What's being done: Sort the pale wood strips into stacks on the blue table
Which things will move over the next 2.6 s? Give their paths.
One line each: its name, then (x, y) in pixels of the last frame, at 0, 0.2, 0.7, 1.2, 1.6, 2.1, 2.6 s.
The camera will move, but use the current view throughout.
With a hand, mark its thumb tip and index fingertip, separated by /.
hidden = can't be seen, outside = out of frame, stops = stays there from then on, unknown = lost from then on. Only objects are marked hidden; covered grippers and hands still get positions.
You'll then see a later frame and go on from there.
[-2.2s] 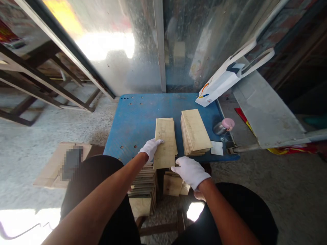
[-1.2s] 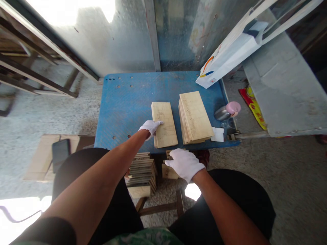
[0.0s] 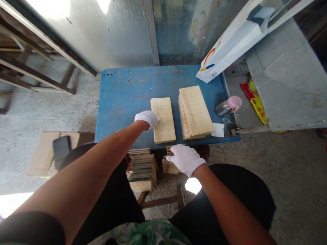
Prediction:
right hand: (167, 157)/(173, 155) (167, 157)/(173, 155) (168, 157)/(173, 155) (167, 158)/(173, 155) (167, 157)/(173, 155) (169, 157)/(174, 155) (181, 147)/(187, 150)

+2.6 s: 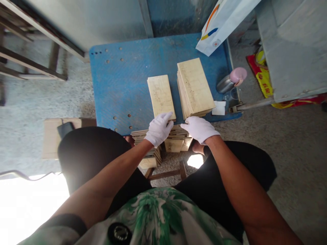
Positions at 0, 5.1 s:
pale wood strip with dark stains: (177, 145) (163, 96)
right hand: (181, 125)/(186, 128) (166, 118)/(170, 130)

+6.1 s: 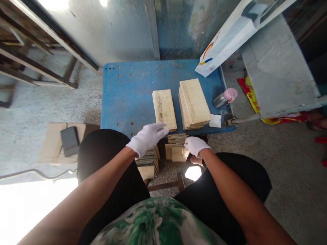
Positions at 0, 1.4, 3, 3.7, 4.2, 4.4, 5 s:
pale wood strip: (177, 153) (178, 156) (156, 111) (162, 108) (165, 107) stops
pale wood strip: hidden hidden (155, 151) (155, 151) (155, 151) (155, 151) (170, 152)
left hand: (168, 129)/(167, 128) (167, 162)/(167, 154) (156, 112)/(156, 112) unknown
right hand: (185, 145)/(187, 147) (184, 155)/(184, 152) unknown

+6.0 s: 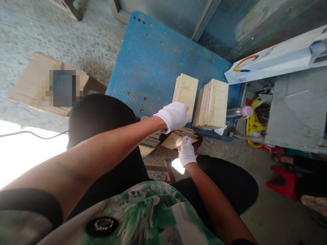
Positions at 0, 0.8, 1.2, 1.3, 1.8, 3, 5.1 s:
pale wood strip: (174, 142) (176, 147) (181, 145) (184, 142) (190, 127) (185, 98) (186, 96)
left hand: (192, 117)/(185, 115) (187, 125)/(181, 122) (180, 141)/(179, 135) (185, 145)/(182, 138) (195, 116)/(192, 120) unknown
right hand: (181, 149)/(185, 136) (176, 150)/(177, 149) (188, 142)/(189, 141) (196, 137)/(196, 137) (200, 128)/(208, 124) (176, 101)/(197, 96) (183, 130)/(178, 136)

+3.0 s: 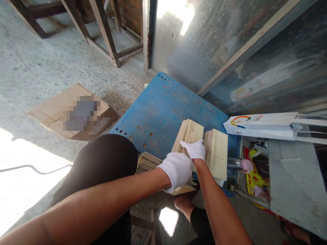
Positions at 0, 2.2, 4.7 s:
pale wood strip: hidden (179, 197) (195, 175)
right hand: (182, 143)/(202, 141) (186, 178)/(179, 183) (179, 179)/(205, 170)

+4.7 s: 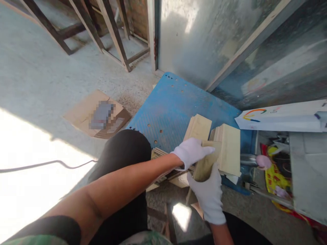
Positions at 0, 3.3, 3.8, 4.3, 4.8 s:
pale wood strip: (204, 167) (200, 134) stops
pale wood strip: hidden (186, 181) (186, 189) (193, 200) (213, 192)
left hand: (213, 149)/(203, 150) (170, 225)/(182, 214) (174, 221)/(184, 212) (183, 201)/(187, 198) (216, 195)/(210, 194)
right hand: (189, 172)/(215, 163) (197, 184)/(197, 182) (191, 194)/(193, 189) (192, 196)/(195, 196) (236, 191)/(232, 181)

